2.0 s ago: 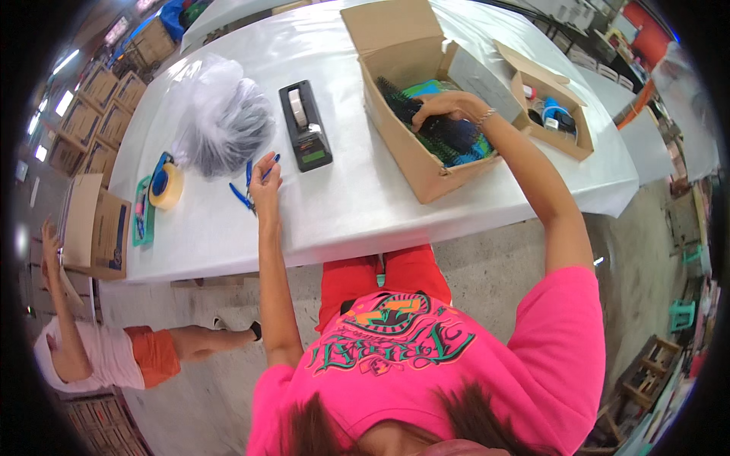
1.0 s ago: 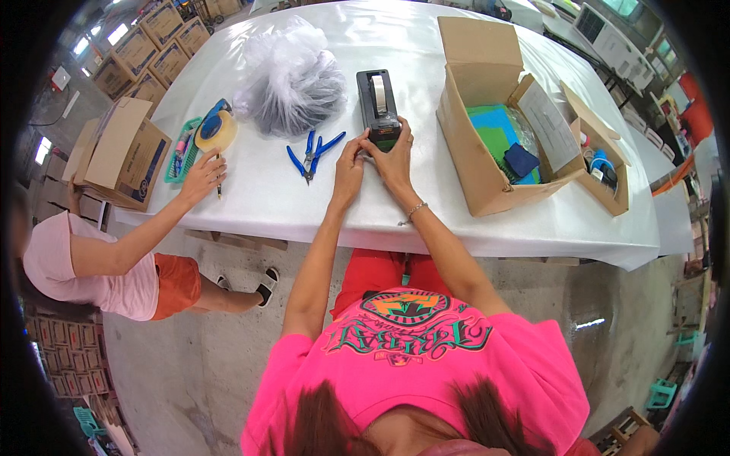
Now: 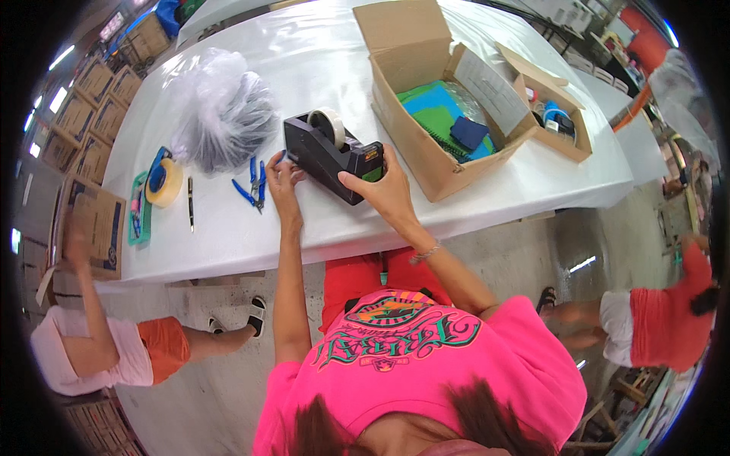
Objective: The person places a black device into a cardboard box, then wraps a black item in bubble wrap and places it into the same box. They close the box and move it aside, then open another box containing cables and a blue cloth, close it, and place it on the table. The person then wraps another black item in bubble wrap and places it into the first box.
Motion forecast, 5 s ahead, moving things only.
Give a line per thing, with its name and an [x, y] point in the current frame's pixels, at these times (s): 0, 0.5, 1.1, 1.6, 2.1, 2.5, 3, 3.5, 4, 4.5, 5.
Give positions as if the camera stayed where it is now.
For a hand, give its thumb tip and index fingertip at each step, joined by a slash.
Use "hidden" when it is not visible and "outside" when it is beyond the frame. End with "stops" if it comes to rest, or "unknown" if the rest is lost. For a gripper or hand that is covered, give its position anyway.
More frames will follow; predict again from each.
black tape dispenser: [333, 156] [455, 65] [460, 102] [462, 101] [462, 101] [462, 101] [461, 97] [512, 55] [486, 89] [459, 102] [459, 102]
left hand: [283, 162]/[282, 153] [288, 168]/[288, 158] [299, 168]/[301, 161] [343, 101]/[339, 96] [391, 57]/[358, 26] [375, 38]/[372, 29] [377, 47]/[373, 37] [382, 50]/[386, 44] [405, 77]/[395, 75] [318, 125]/[307, 107] [274, 190]/[266, 179]
right hand: [344, 178]/[369, 153] [495, 88]/[508, 67] [470, 124]/[490, 86] [503, 99]/[523, 86] [517, 152]/[519, 138] [533, 103]/[545, 94] [445, 91]/[471, 51] [505, 40]/[545, 23] [472, 73]/[497, 38] [481, 82]/[498, 54] [540, 128]/[525, 121]

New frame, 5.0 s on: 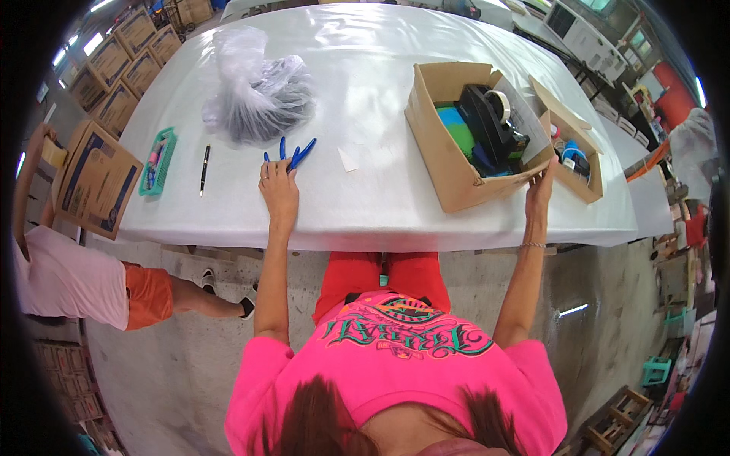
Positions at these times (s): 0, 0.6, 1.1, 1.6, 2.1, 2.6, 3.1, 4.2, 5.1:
large cardboard box: [477, 137] [464, 127] stops
blue-handled pliers bunch: [285, 158] [294, 159] [294, 160] [305, 166] [317, 107] [470, 131] [442, 138] stops
clear plastic bag of black items: [260, 89] [260, 89] [260, 89] [260, 89] [260, 89] [260, 89] [260, 89] [310, 137] [336, 134]
pink and white paper scrap: [348, 160] [348, 160] [443, 130] [583, 105] [563, 101] [553, 142] [572, 176] [351, 226] [384, 69]
left hand: [294, 172]/[288, 161] [302, 172]/[295, 165] [301, 171]/[291, 167] [307, 177]/[297, 172] [308, 118]/[311, 120] [459, 132]/[460, 117] [248, 72]/[209, 66] [315, 144]/[311, 133] [317, 122]/[228, 82]
right hand: [556, 161]/[543, 152] [354, 170]/[349, 155] [357, 199]/[350, 188] [596, 109]/[604, 94] [574, 107]/[579, 93] [562, 144]/[565, 131] [578, 174]/[579, 164] [348, 225]/[334, 204] [376, 72]/[386, 67]

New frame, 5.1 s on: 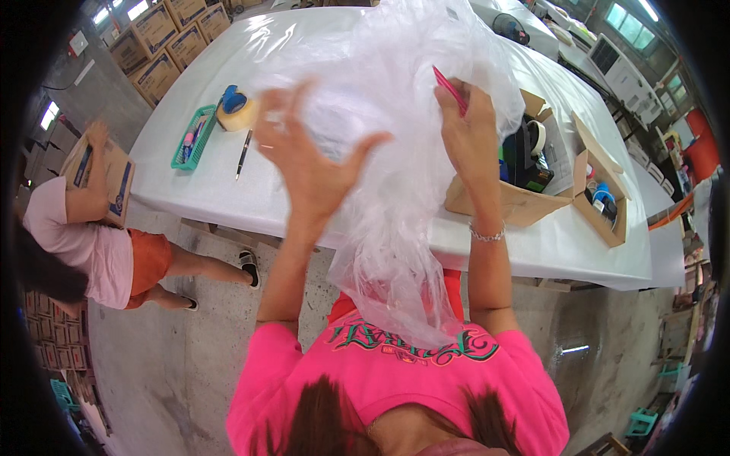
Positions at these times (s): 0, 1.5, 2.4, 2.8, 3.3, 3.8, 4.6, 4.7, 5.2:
clear plastic bag of black items: [388, 142] [352, 140] [348, 120] [339, 138] [335, 133] [312, 185] [298, 193] [286, 190] [256, 198]
left hand: [380, 130]/[297, 72] [308, 62]/[287, 24] unknown
right hand: [443, 91]/[452, 87] [320, 205]/[300, 184] [380, 132]/[371, 125] [365, 79]/[367, 86] [382, 146]/[379, 136] [356, 289]/[331, 268] [343, 133]/[338, 125] [334, 152]/[320, 138] [318, 171]/[311, 142]

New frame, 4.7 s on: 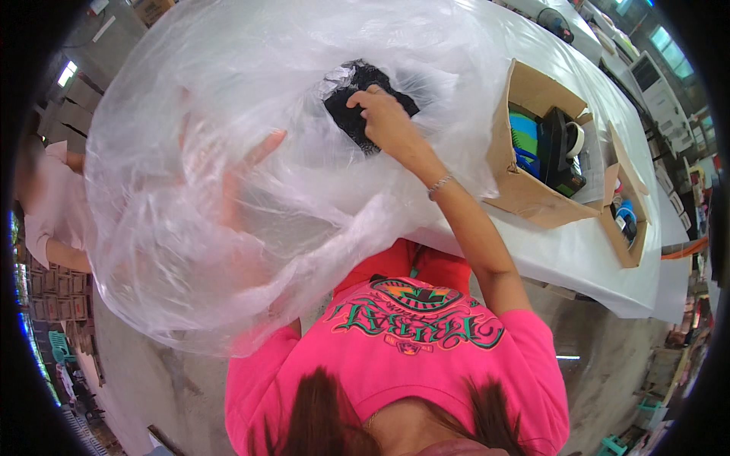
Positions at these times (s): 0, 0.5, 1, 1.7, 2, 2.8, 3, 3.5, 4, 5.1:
clear plastic bag of black items: [308, 154] [275, 159] [291, 135] [394, 79] [391, 97] [400, 91] [374, 66] [377, 85] [352, 91] [339, 108]
right hand: [363, 120]/[350, 104] [344, 137]/[339, 107] [419, 71]/[444, 56] [424, 95]/[493, 60] [499, 20]/outside [560, 53]/[576, 34] [567, 44]/[578, 31] outside [355, 86]/[371, 41] [342, 152]/[357, 91]

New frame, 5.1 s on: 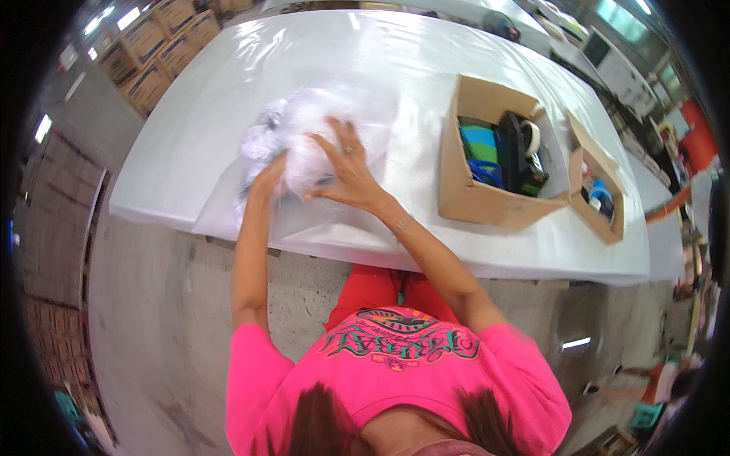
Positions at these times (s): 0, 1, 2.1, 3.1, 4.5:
large cardboard box: [500, 157] [500, 157] [500, 157] [499, 162] [477, 122]
shallow cardboard box with lid: [597, 190] [597, 190] [597, 190] [597, 190] [561, 229]
clear plastic bag of black items: [302, 154] [294, 159] [300, 132] [313, 132] [313, 132]
left hand: [291, 140]/[298, 140] [323, 149]/[312, 121] [340, 162]/[336, 148] [334, 155]/[328, 144] [333, 158]/[330, 146]
right hand: [310, 196]/[315, 137] [431, 270]/[425, 255] [513, 249]/[514, 244] [499, 213]/[532, 210] [511, 254]/[523, 237]

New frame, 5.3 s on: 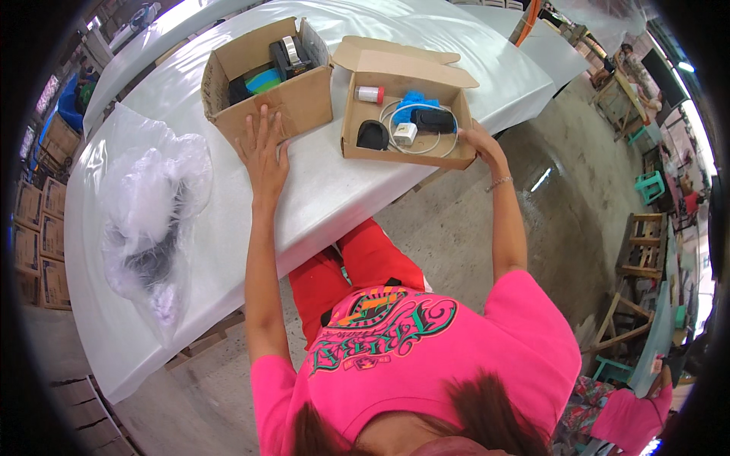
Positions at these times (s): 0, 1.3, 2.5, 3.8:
large cardboard box: [269, 89] [254, 87] stops
shallow cardboard box with lid: [407, 114] [349, 162] stops
blue cloth: [413, 106] [413, 106] [364, 123] [378, 136]
white charger with cable: [407, 132] [323, 180] [336, 179] [337, 175]
left hand: [279, 143]/[282, 113] [323, 154]/[323, 146] [339, 195]/[338, 168] [341, 152]/[332, 142]
right hand: [456, 130]/[458, 118] [464, 123]/[462, 117] [376, 113]/[377, 109] [388, 149]/[386, 146]

